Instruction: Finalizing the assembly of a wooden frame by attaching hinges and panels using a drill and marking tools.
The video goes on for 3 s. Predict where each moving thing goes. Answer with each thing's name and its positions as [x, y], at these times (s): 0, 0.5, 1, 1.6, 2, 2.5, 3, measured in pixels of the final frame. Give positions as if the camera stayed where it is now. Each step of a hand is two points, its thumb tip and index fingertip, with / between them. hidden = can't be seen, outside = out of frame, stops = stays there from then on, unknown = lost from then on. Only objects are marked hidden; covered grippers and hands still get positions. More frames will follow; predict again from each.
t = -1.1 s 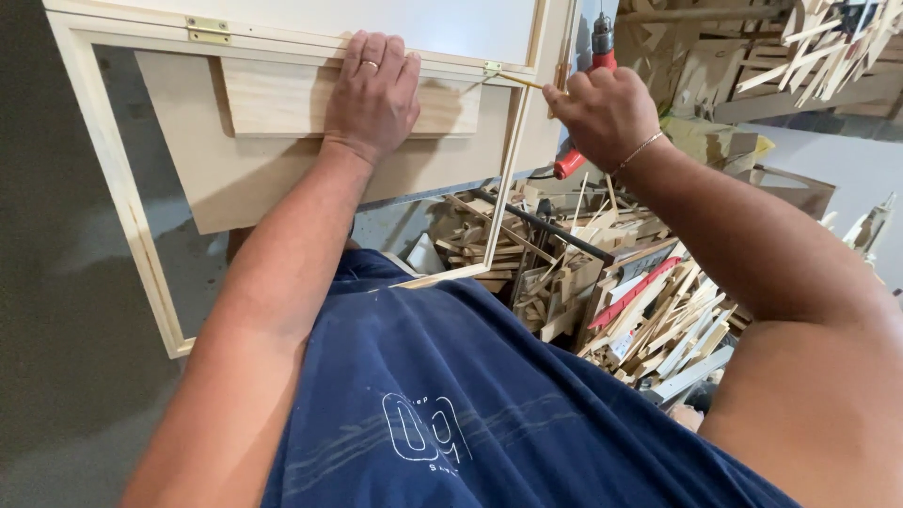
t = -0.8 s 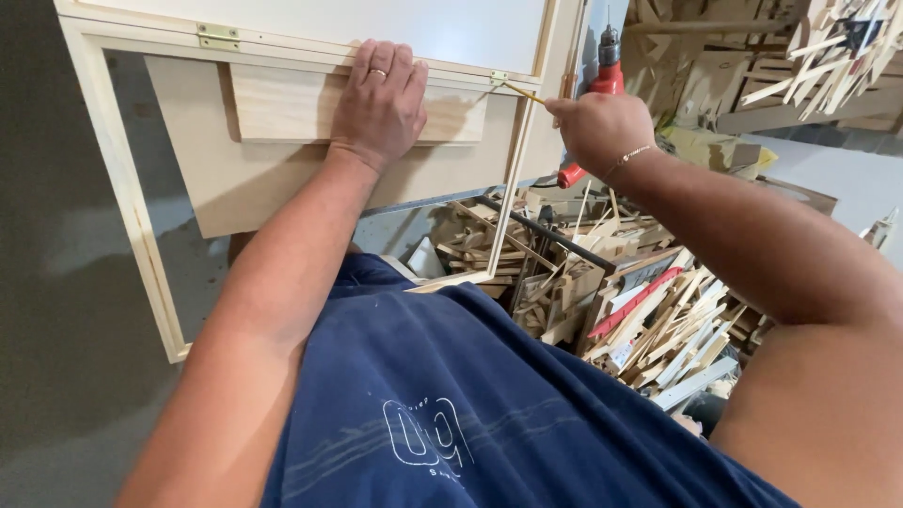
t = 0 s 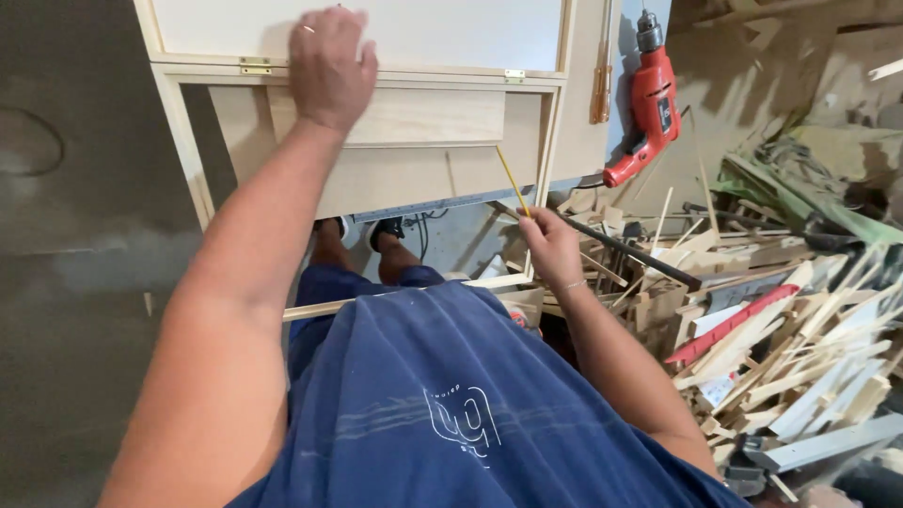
yellow pencil: [514, 182] [494, 208] [498, 198] [387, 248] [309, 308] [228, 356] [365, 136]
left hand: [368, 44]/[364, 20] [309, 14]/[312, 17] [341, 65]/[330, 66] [375, 234]/[377, 232] [307, 281]/[311, 277] [249, 323]/[255, 320] [308, 225]/[309, 230]
right hand: [523, 221]/[516, 213] [507, 241]/[503, 231] [510, 234]/[501, 231] [392, 261]/[395, 253] [316, 306]/[311, 307] [251, 349]/[249, 351] [405, 154]/[399, 150]

